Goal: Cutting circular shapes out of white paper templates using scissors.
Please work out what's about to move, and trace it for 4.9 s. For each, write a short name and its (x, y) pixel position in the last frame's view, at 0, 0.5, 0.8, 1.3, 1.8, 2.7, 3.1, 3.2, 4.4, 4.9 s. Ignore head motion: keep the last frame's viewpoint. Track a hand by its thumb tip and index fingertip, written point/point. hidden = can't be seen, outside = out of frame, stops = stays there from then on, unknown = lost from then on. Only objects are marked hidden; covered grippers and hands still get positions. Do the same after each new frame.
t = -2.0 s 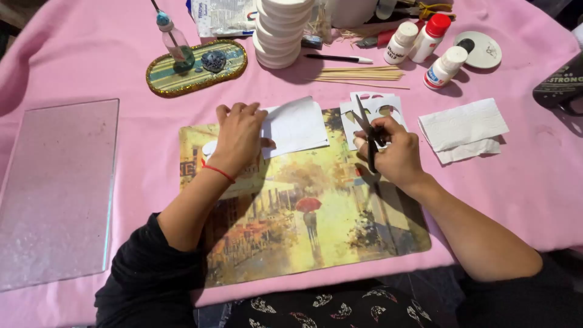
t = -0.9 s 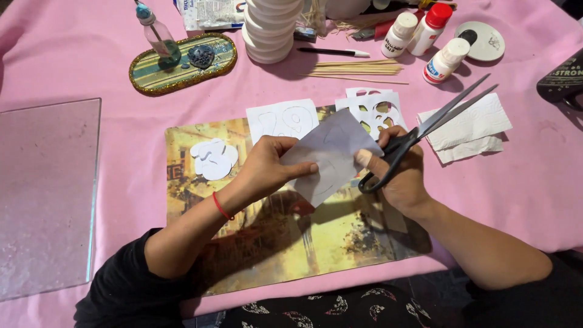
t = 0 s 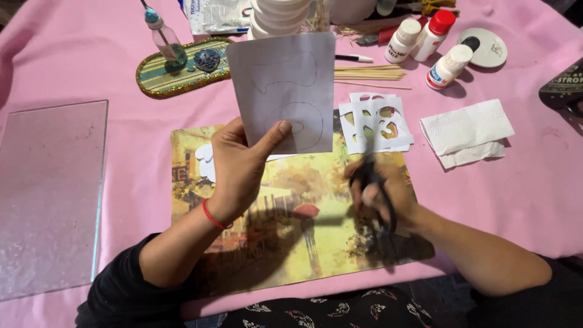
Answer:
black-handled scissors: (369, 166) (347, 181) (348, 178) (348, 177) (351, 172) (352, 171) (353, 171) (353, 170) (347, 173) (345, 177)
white paper template sheet: (284, 94) (293, 115) (293, 114) (291, 115) (292, 118) (296, 120) (299, 119) (299, 119) (304, 127) (304, 132)
left hand: (296, 122)/(282, 119) (313, 135)/(307, 140) (315, 141)/(313, 143) (309, 142)/(307, 141) (311, 142)/(307, 140) (321, 144)/(316, 145) (319, 150)/(314, 151) (318, 151)/(313, 154) (308, 160)/(302, 156) (301, 164)/(297, 161)
right hand: (364, 201)/(345, 174) (345, 217)/(329, 201) (347, 216)/(332, 203) (341, 211)/(337, 203) (343, 206)/(341, 200) (344, 205)/(343, 198) (345, 203)/(342, 197) (346, 205)/(343, 197) (347, 212)/(348, 205) (348, 215)/(347, 205)

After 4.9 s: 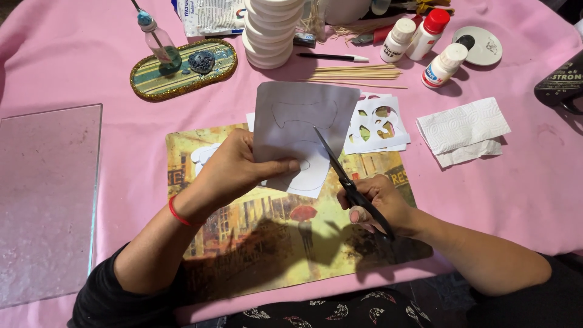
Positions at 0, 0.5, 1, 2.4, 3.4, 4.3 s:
black-handled scissors: (344, 179) (342, 182) (358, 170) (350, 174) stops
white paper template sheet: (302, 135) (305, 137) (328, 114) (331, 121) (332, 129) (336, 138)
left hand: (300, 167)/(296, 164) (301, 170)/(296, 169) (323, 165)/(310, 166) (318, 158)/(314, 160) (311, 150)/(312, 158) (313, 154)/(314, 157)
right hand: (347, 218)/(346, 208) (344, 219)/(346, 211) (348, 207)/(355, 209) (348, 212)/(346, 205) (346, 206)/(345, 200) (347, 213)/(342, 203)

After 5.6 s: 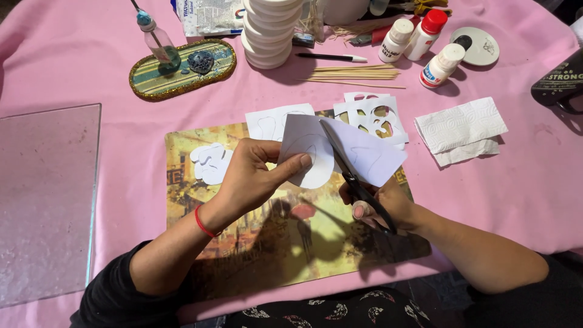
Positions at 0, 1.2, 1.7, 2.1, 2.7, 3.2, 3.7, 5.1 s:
white paper template sheet: (337, 149) (336, 153) (336, 152) (333, 152) (331, 156) (330, 149) (329, 159) (317, 147)
left hand: (311, 160)/(310, 164) (321, 157)/(317, 176) (322, 159)/(318, 175) (320, 164)/(315, 176) (321, 166)/(313, 180) (322, 161)/(312, 174) (322, 168)/(314, 176) (319, 156)/(309, 147)
right hand: (343, 212)/(338, 198) (336, 219)/(338, 215) (343, 210)/(332, 198) (343, 213)/(334, 201) (346, 211)/(337, 202) (344, 213)/(344, 210) (343, 211)/(339, 206) (354, 209)/(341, 211)

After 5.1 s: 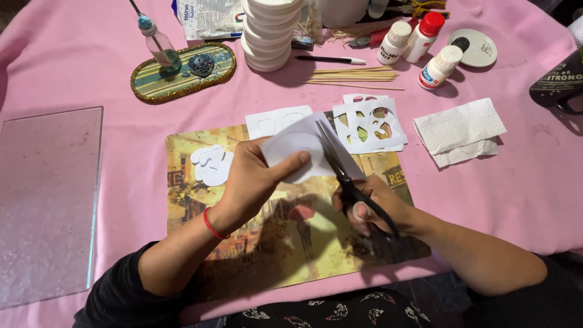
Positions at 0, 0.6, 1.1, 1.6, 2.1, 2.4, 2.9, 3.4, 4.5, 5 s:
white paper template sheet: (315, 149) (294, 131) (286, 123) (320, 145) (322, 150) (322, 149) (322, 149) (322, 151) (315, 149) (315, 149)
left hand: (317, 157)/(307, 149) (291, 140)/(281, 123) (275, 130)/(272, 123) (315, 151)/(308, 153) (316, 155)/(310, 163) (314, 153)/(308, 160) (312, 152)/(308, 153) (316, 157)/(311, 156) (309, 154)/(306, 155) (309, 157)/(305, 158)
right hand: (353, 210)/(340, 212) (344, 208)/(331, 213) (342, 206)/(340, 222) (346, 197)/(334, 198) (338, 191)/(340, 202) (341, 192)/(337, 197) (345, 194)/(339, 197) (347, 198)/(339, 197) (345, 198)/(343, 200) (347, 202)/(340, 201)

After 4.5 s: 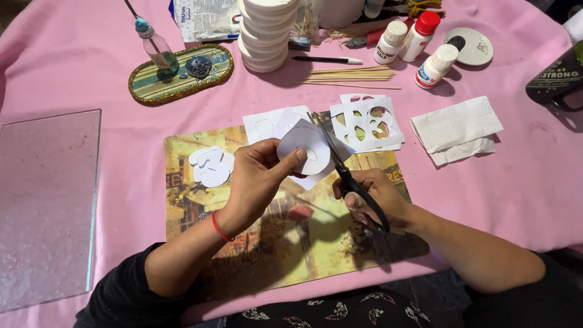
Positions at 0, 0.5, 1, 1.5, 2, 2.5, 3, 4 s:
white paper template sheet: (312, 149) (311, 148) (309, 151) (306, 154) (304, 157) (303, 162) (304, 165) (304, 167)
left hand: (305, 153)/(303, 154) (305, 157)/(302, 157) (306, 158)/(302, 160) (305, 161)/(301, 163) (305, 151)/(304, 155) (303, 154)/(301, 162) (315, 158)/(309, 160) (309, 160)/(307, 170)

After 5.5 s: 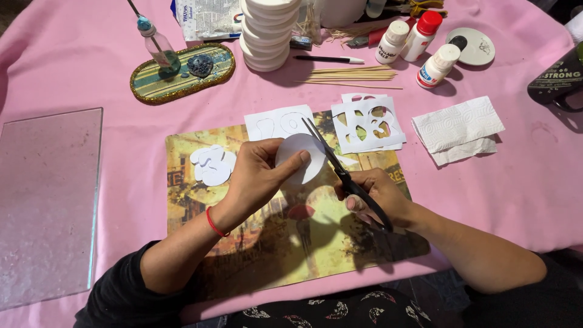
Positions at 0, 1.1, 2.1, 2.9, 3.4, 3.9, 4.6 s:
black-handled scissors: (343, 174) (340, 175) (384, 158) (388, 161) (401, 149) (378, 147) (385, 142)
white paper template sheet: (308, 168) (307, 172) (320, 197) stops
round white paper cutout: hidden hidden (315, 180) (331, 172) (332, 171) (331, 175) (322, 161)
left hand: (309, 155)/(306, 160) (303, 156)/(302, 156) (319, 183)/(316, 148) (331, 188)/(332, 152) (335, 189)/(329, 156) (322, 181)/(329, 176) (318, 166)/(316, 160)
right hand: (341, 201)/(335, 196) (339, 200)/(334, 192) (336, 188)/(346, 164) (343, 192)/(353, 170) (352, 174)/(367, 157) (343, 169)/(344, 159) (337, 170)/(344, 157)

